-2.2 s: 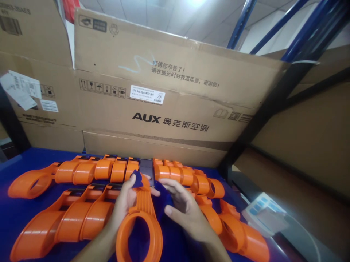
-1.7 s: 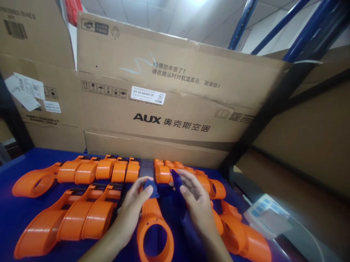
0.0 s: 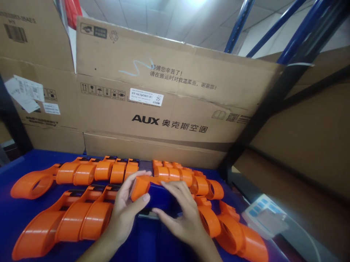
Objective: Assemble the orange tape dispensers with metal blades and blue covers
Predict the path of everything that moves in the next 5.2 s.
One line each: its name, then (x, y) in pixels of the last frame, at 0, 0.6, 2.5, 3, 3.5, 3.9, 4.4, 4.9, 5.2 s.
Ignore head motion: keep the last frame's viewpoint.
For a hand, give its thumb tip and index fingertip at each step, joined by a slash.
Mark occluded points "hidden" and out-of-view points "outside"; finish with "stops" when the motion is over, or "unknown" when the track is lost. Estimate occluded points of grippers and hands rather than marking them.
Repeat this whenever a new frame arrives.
orange tape dispenser: (148, 189) (148, 188) hidden hidden (10, 232) stops
left hand: (149, 191)/(143, 172) (151, 192)/(142, 181) unknown
right hand: (156, 208)/(162, 182) (157, 209)/(161, 183) (193, 203)/(166, 183) (172, 187)/(170, 174) (166, 183)/(167, 165) (163, 183)/(162, 167) (162, 183)/(161, 168) (163, 184)/(160, 167) (162, 179)/(165, 164)

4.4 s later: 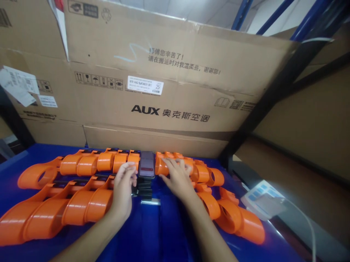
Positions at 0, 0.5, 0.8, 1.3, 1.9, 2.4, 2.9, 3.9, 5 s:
orange tape dispenser: (161, 164) (161, 165) (165, 160) (145, 176) (141, 176) (141, 176) (145, 204) (151, 206) (149, 205)
metal blade: (151, 202) (151, 202) (151, 202) (151, 202) hidden hidden (172, 170) (168, 172) (158, 167)
left hand: (135, 166)/(134, 165) (139, 168)/(138, 167) (140, 169)/(140, 166) (143, 169)/(142, 163) (138, 168)/(140, 164) (139, 169)/(140, 165) (147, 169)/(146, 167) (149, 174)/(148, 168) (146, 172)/(145, 167)
right hand: (163, 172)/(162, 158) (164, 173)/(161, 157) (164, 168)/(166, 154) (156, 197)/(156, 174) (158, 198)/(155, 197) (162, 191)/(159, 192) (173, 173)/(173, 168) (171, 174)/(170, 170) (168, 177)/(164, 177)

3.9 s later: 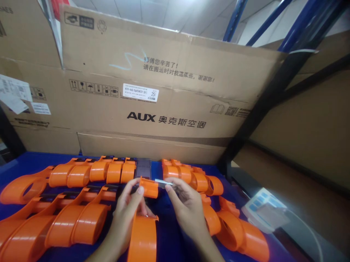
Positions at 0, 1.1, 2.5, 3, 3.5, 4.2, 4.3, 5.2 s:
orange tape dispenser: (143, 224) (140, 223) (127, 220) (140, 224) stops
metal blade: (164, 183) (153, 177) (136, 170) (147, 177) (152, 179) (145, 176) (144, 176) (147, 179)
black plastic roller: hidden hidden (150, 192) (164, 183) (154, 185) (144, 181) (144, 181) (147, 184)
left hand: (143, 185)/(143, 178) (140, 183)/(140, 177) (128, 175)/(131, 194) (142, 186)/(142, 178) (147, 190)/(146, 181) (145, 188)/(141, 182) (146, 188)/(142, 182) (147, 190)/(145, 192)
right hand: (166, 185)/(166, 180) (163, 188)/(159, 187) (162, 196)/(160, 192) (170, 187)/(168, 179) (164, 191)/(159, 184) (163, 191)/(158, 188) (162, 194)/(156, 190) (160, 190)/(160, 191)

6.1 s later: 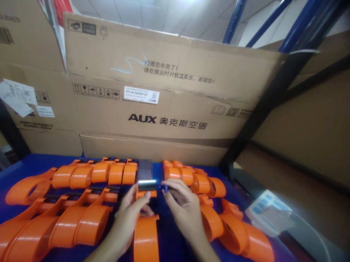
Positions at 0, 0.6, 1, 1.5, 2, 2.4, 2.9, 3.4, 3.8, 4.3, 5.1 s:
orange tape dispenser: (145, 226) (146, 226) (147, 227) (147, 229) (147, 236) (154, 241) (140, 233) (141, 237) (144, 239) (145, 234) (158, 227)
translucent blue cover: hidden hidden hidden hidden hidden hidden hidden (173, 196) (177, 199) (165, 193) (167, 193)
black plastic roller: (147, 187) (145, 186) (147, 187) (148, 189) (154, 194) hidden hidden hidden hidden hidden hidden
small blue end cap: (164, 188) (158, 189) (158, 194) (158, 197) (164, 202) (157, 204) (138, 187) (140, 190) (146, 194) (140, 192) (144, 193)
left hand: (149, 190)/(146, 184) (149, 190)/(147, 184) (150, 191)/(148, 186) (152, 192)/(149, 187) (157, 198)/(154, 183) (162, 209)/(161, 185) (140, 183)/(149, 181) (140, 185)/(151, 182) (147, 191)/(154, 188) (141, 187)/(154, 185) (145, 192)/(144, 179)
right hand: (165, 188)/(163, 182) (161, 192)/(157, 188) (159, 195)/(159, 197) (160, 200)/(159, 204) (168, 193)/(161, 181) (161, 197)/(162, 190) (170, 189)/(170, 193) (178, 206)/(171, 204) (176, 192)/(174, 191) (168, 189)/(161, 175) (171, 191)/(162, 180)

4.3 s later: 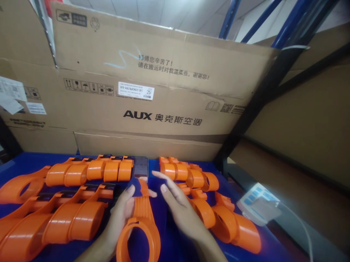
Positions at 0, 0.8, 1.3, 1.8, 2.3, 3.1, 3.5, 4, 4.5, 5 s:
orange tape dispenser: (139, 228) (151, 221) (154, 214) (150, 211) (150, 213) (139, 190) (139, 189) (163, 206) (141, 183) (149, 182)
translucent blue cover: (159, 188) (161, 188) (155, 189) (156, 192) (157, 196) (154, 204) (154, 203) (171, 186) (141, 168) (150, 167)
black plastic roller: hidden hidden hidden hidden hidden hidden hidden (162, 170) (138, 154) (149, 154)
small blue end cap: (135, 188) (138, 189) (140, 191) (137, 199) (138, 205) hidden hidden (177, 174) (148, 161) (156, 159)
left hand: (136, 183)/(149, 181) (140, 187)/(139, 175) (143, 190)/(139, 173) (139, 197)/(135, 173) (140, 201)/(136, 175) (144, 199)/(136, 181) (142, 198)/(134, 183) (166, 257)/(151, 182) (149, 197)/(130, 167) (140, 187)/(141, 167)
right hand: (162, 184)/(155, 171) (165, 186)/(157, 175) (159, 194)/(155, 181) (155, 201)/(153, 178) (156, 204)/(153, 182) (148, 216)/(156, 185) (147, 216)/(156, 185) (182, 181)/(162, 173) (156, 198)/(156, 177) (153, 199)/(154, 173)

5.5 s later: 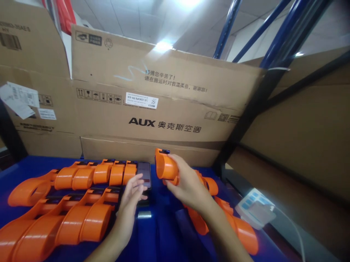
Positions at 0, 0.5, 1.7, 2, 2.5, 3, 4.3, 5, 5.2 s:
orange tape dispenser: (166, 165) (159, 170) (159, 174) stops
orange tape dispenser: (175, 180) hidden (170, 169) (173, 162) (146, 196) (133, 196) (137, 197) stops
black plastic roller: (165, 151) hidden (158, 163) stops
left hand: (140, 180)/(142, 173) (143, 183)/(143, 175) (139, 181)/(140, 175) (141, 183)/(142, 176) (141, 180)/(143, 176) (128, 178)/(130, 178) (132, 179)/(132, 179) stops
right hand: (168, 177)/(167, 155) (161, 181)/(160, 163) (174, 179)/(165, 164) (177, 173)/(170, 156) (151, 218)/(141, 188) (150, 215)/(148, 215) (152, 213)/(151, 213) stops

